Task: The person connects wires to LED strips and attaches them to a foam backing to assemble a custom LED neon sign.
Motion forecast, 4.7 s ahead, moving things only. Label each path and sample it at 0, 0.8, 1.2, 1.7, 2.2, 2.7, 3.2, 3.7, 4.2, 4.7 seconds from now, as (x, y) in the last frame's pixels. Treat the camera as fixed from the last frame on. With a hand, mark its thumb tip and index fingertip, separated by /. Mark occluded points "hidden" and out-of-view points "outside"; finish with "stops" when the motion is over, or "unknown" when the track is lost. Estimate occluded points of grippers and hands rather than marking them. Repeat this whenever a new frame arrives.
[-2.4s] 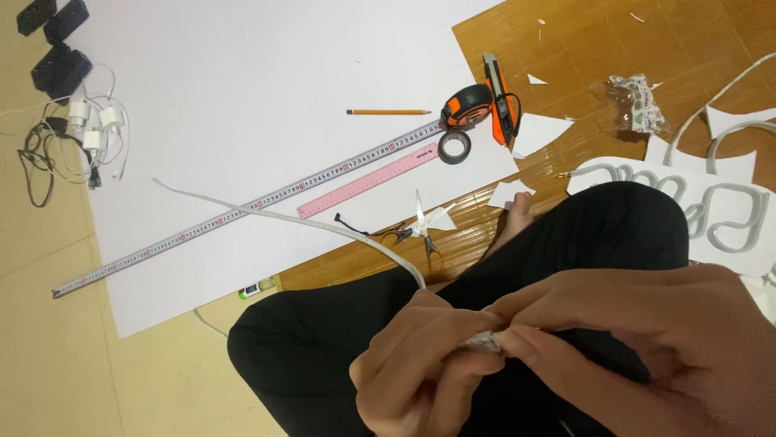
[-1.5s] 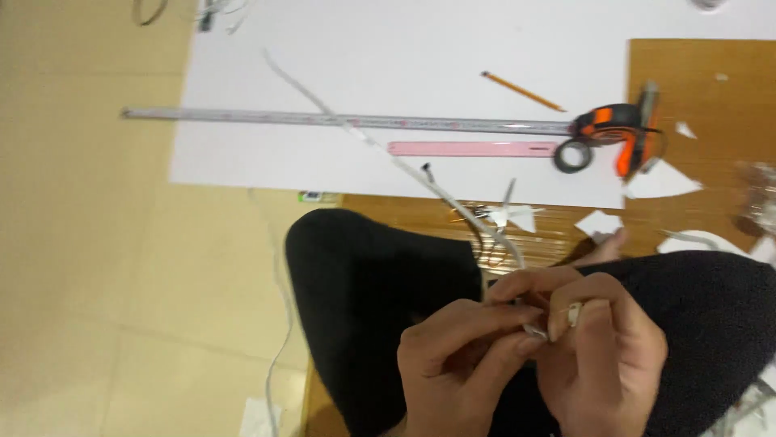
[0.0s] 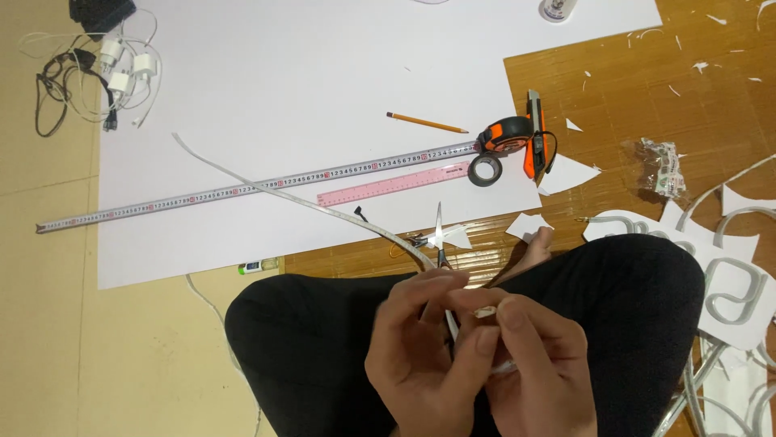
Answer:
long white LED neon strip: (370, 226) (382, 239) (383, 234) (396, 246) (401, 253) (406, 242) (402, 240) (412, 233) (432, 236) (436, 235)
small two-pin connector: (485, 312) (446, 320) (424, 316) (457, 317) (515, 341) (478, 338) (467, 314) (509, 368) (536, 379) (536, 378)
left hand: (489, 330)/(443, 287) (448, 330)/(432, 330) (427, 327)/(414, 313) (465, 334)/(446, 304) (510, 366)/(505, 323) (476, 352)/(463, 334) (462, 333)/(455, 305) (506, 392)/(492, 364) (527, 413)/(522, 386) (524, 411)/(521, 388)
right hand: (505, 308)/(460, 301) (540, 264)/(506, 306) (520, 286)/(480, 295) (517, 282)/(478, 259) (600, 341)/(512, 289) (539, 309)/(524, 321) (583, 366)/(528, 368) (540, 384)/(530, 379) (562, 383)/(537, 383) (545, 381)/(551, 375)

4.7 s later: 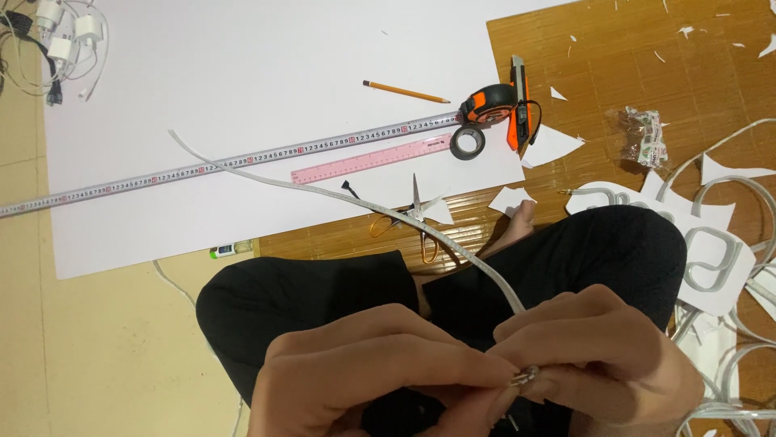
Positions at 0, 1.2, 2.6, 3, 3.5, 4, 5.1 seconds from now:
long white LED neon strip: (405, 218) (418, 219) (436, 220) stops
small two-pin connector: (512, 380) (505, 373) (486, 371) (482, 365) (470, 337) (473, 330) (471, 316)
left hand: (499, 415)/(496, 393) (483, 406)/(488, 388) (464, 392)/(463, 395) (464, 387)/(461, 387) (467, 360)/(473, 338) (469, 342)/(466, 349) (476, 329)/(467, 348)
right hand: (521, 374)/(527, 366) (506, 389)/(479, 382) (491, 386)/(471, 391) (487, 374)/(476, 386) (488, 357)/(469, 376) (498, 344)/(468, 353) (494, 334)/(461, 344)

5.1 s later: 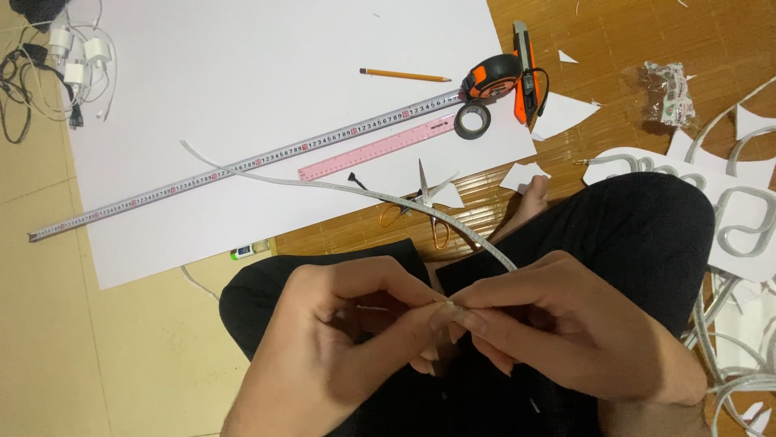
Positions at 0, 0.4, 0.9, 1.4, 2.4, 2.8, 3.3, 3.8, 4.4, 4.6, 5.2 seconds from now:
long white LED neon strip: (412, 205) (382, 195) (383, 274) (359, 288) (388, 260) (388, 257) (395, 247) (392, 244) (331, 229) (329, 235) (353, 238)
small two-pin connector: (449, 305) (456, 231) outside (323, 16) (404, 132) (395, 144) (398, 154) (400, 150) (406, 245) (407, 292) (427, 326)
left hand: (453, 318)/(446, 338) (413, 251)/(423, 195) (391, 234)/(400, 229) (396, 241)/(404, 235) (394, 252)/(405, 248) (396, 254)/(406, 249) (397, 247)/(409, 243) (399, 248)/(410, 244) (332, 289)/(338, 248) (394, 344)/(381, 305) (414, 344)/(391, 363)
right hand: (476, 323)/(445, 333) (478, 248)/(456, 271) (369, 40)/(319, 11) (338, 92)/(290, 72) (402, 174)/(386, 152) (395, 181)/(379, 166) (400, 188)/(392, 174) (404, 184)/(394, 169) (419, 282)/(395, 270) (434, 319)/(413, 311) (447, 351)/(419, 348)

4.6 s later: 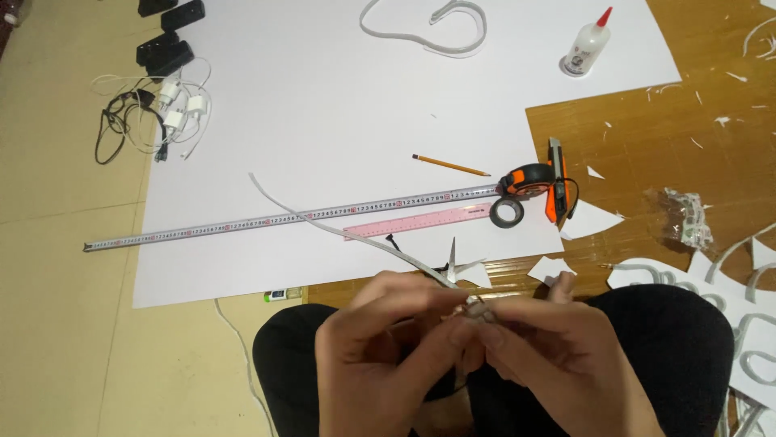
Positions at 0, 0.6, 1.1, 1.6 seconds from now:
long white LED neon strip: (403, 256) (429, 257) (438, 254) (447, 253)
small two-pin connector: (472, 303) (489, 331) (488, 327) (494, 328)
left hand: (469, 333)/(462, 300) (484, 337)/(468, 346) stops
right hand: (486, 337)/(465, 331) (500, 360)/(475, 357) (497, 360)/(470, 357) (499, 360)/(470, 344)

